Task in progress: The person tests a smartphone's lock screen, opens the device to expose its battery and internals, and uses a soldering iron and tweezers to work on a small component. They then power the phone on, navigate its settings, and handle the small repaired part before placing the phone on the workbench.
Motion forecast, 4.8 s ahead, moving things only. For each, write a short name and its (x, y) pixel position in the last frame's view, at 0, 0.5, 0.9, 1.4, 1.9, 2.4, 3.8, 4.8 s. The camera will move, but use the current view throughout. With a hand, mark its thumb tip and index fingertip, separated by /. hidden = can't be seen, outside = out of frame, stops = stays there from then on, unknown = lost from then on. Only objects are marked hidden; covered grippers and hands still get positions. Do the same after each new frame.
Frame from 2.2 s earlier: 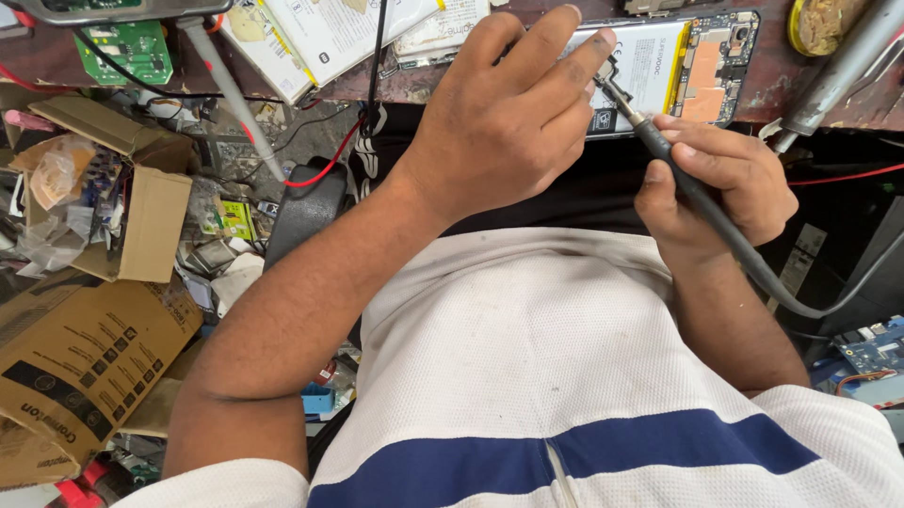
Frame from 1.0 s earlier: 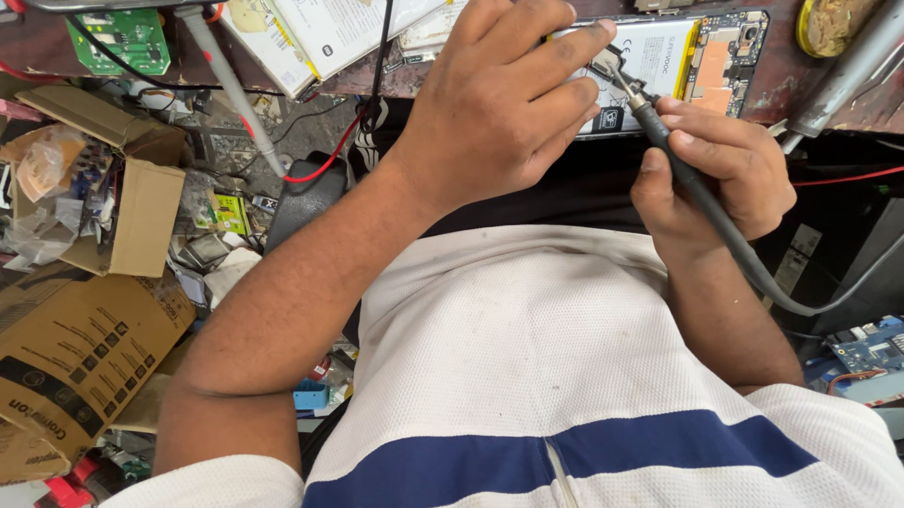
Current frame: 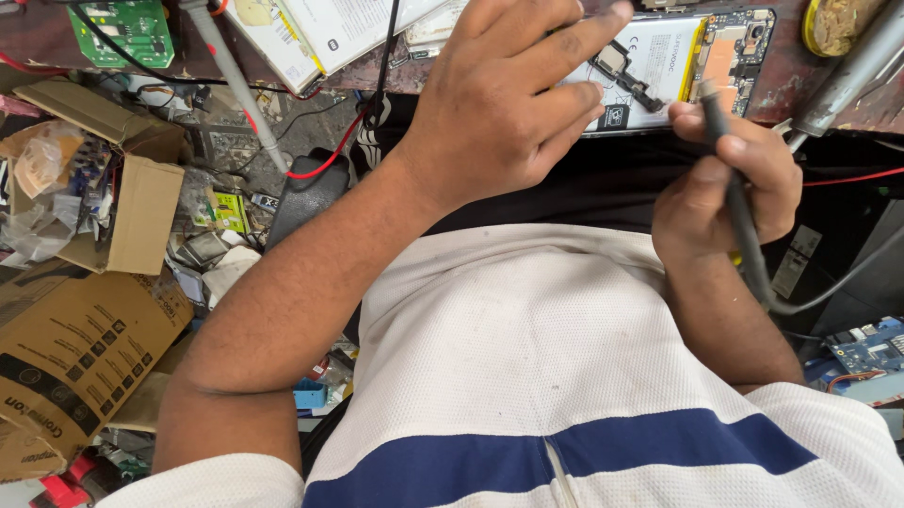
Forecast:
soldering iron with dark grey handle: (729, 169) (708, 129) (737, 124) (728, 83) outside outside outside outside
black and silver phone speaker module: (620, 68) (623, 54) (653, 42) (662, 32) outside outside hidden outside
left hand: (577, 114)/(571, 101) (570, 109)/(569, 96) (595, 95)/(586, 78) (598, 61)/(564, 61) outside outside (637, 23)/outside outside
right hand: (700, 153)/(728, 137) (638, 84)/(685, 109) (660, 81)/(718, 104) (653, 47)/(708, 51) outside outside (779, 32)/outside outside

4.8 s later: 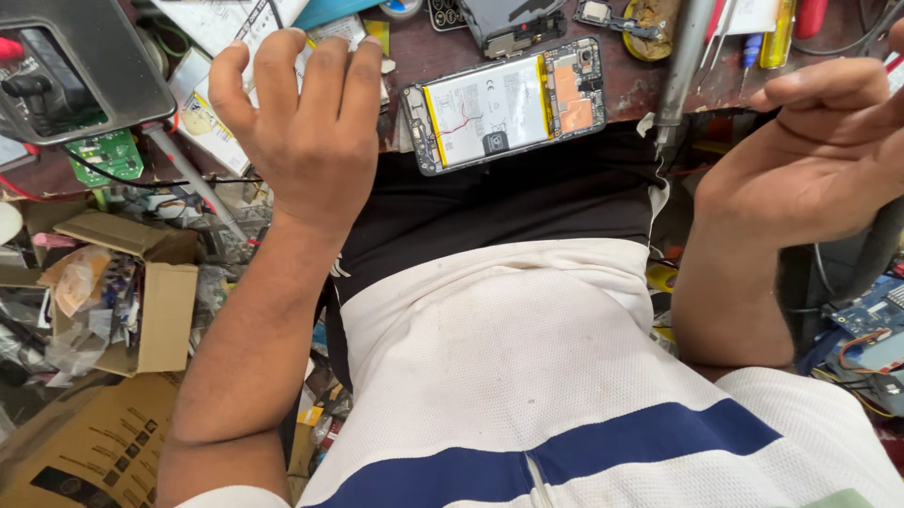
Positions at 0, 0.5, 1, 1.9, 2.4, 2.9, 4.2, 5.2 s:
soldering iron with dark grey handle: (884, 233) (881, 183) outside outside outside outside (751, 123) (506, 133)
small black phone component with gold contacts: hidden hidden hidden hidden hidden hidden (589, 158) (558, 130)
left hand: (346, 66)/(360, 46) (343, 66)/(364, 44) outside/(438, 29) unknown
right hand: outside/(881, 55) outside/(835, 45) outside/(854, 20) outside outside outside (745, 166)/(756, 136) (746, 36)/(772, 8)

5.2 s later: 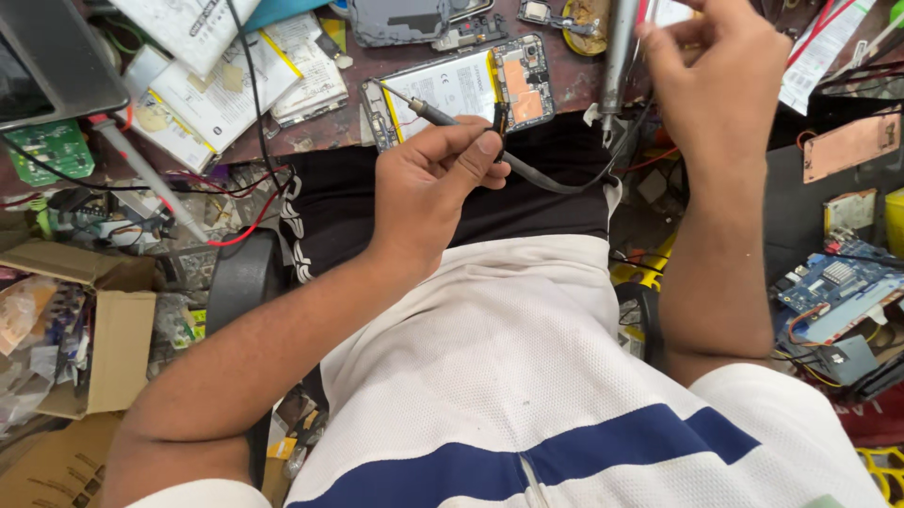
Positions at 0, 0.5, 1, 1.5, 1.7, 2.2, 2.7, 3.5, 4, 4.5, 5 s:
soldering iron with dark grey handle: (452, 126) (443, 124) (430, 116) (440, 122) (439, 119) (436, 115) (437, 117) (445, 125) stops
small black phone component with gold contacts: (500, 121) (504, 129) (495, 126) (505, 134) (506, 130) (502, 125) (507, 131) (516, 144) (521, 150) stops
silver bent-tip tweezers: (647, 21) (690, 53) (738, 93) (724, 78) (726, 72) (728, 69) (682, 163) (656, 167) (658, 162) (657, 175) (646, 214)
left hand: (492, 144)/(500, 135) (492, 154)/(494, 149) (484, 150)/(485, 146) (494, 156)/(493, 153) (494, 153)/(493, 152) (489, 148)/(491, 146) (494, 156)/(497, 154) (501, 167)/(499, 159) (504, 171)/(502, 165) stops
right hand: (659, 33)/(678, 7) (688, 81)/(703, 8) (656, 62)/(672, 49) (641, 60)/(651, 34) (640, 53)/(652, 27) (676, 64)/(696, 43) (650, 146)/(695, 140) (606, 156)/(663, 142) (615, 161)/(666, 142) (611, 160)/(674, 149) (585, 175)/(664, 176)

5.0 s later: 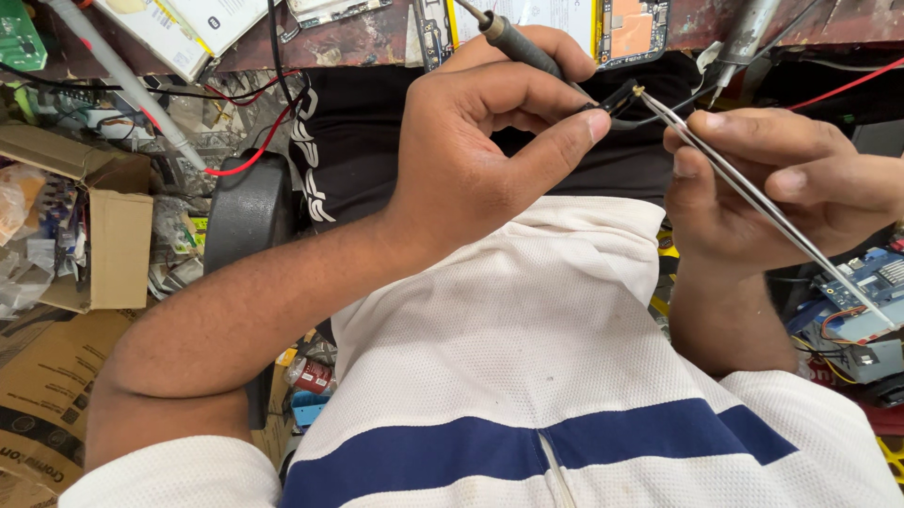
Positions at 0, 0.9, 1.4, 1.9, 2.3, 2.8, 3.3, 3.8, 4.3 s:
soldering iron with dark grey handle: (528, 54) (535, 54) (539, 60) (537, 61) (537, 61) (533, 59) (519, 46) (518, 38) (536, 58)
small black phone component with gold contacts: (619, 99) (620, 101) (619, 100) (619, 105) (617, 104) (618, 107) (603, 90) (597, 78) (613, 92)
silver bent-tip tweezers: (766, 206) (711, 220) (747, 217) (781, 198) (711, 224) (730, 205) (882, 23) outside hidden
left hand: (593, 124)/(585, 122) (592, 129)/(579, 126) (590, 125)/(579, 119) (590, 126)/(579, 121) (594, 126)/(579, 122) (592, 125)/(580, 123) (577, 111)/(573, 106) (572, 102)/(573, 93) (585, 115)/(589, 115)
right hand: (679, 139)/(791, 156) (639, 147)/(704, 195) (698, 145)/(755, 189) (708, 155)/(810, 155) (648, 158)/(728, 193) (670, 143)/(755, 174) outside outside (624, 221)/(619, 210)

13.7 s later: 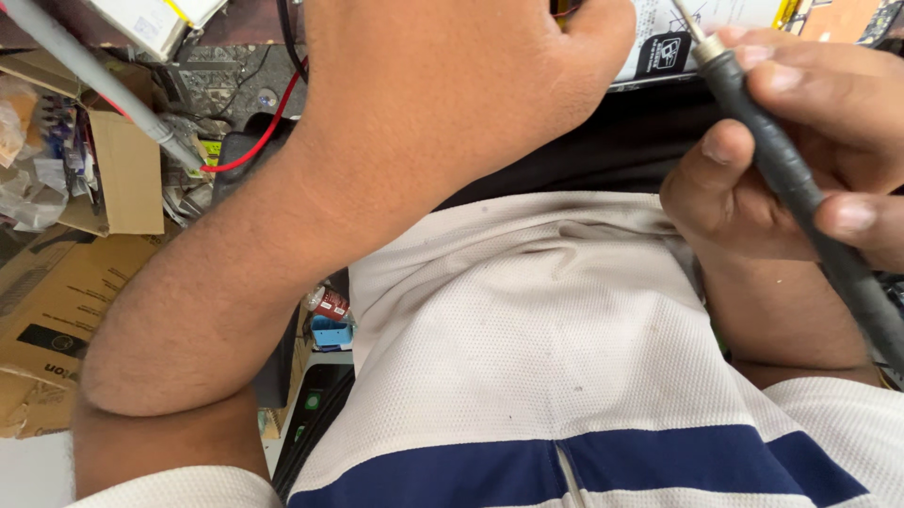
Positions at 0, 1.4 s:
right hand: (719, 117)/(849, 118) (742, 109)/(861, 83)

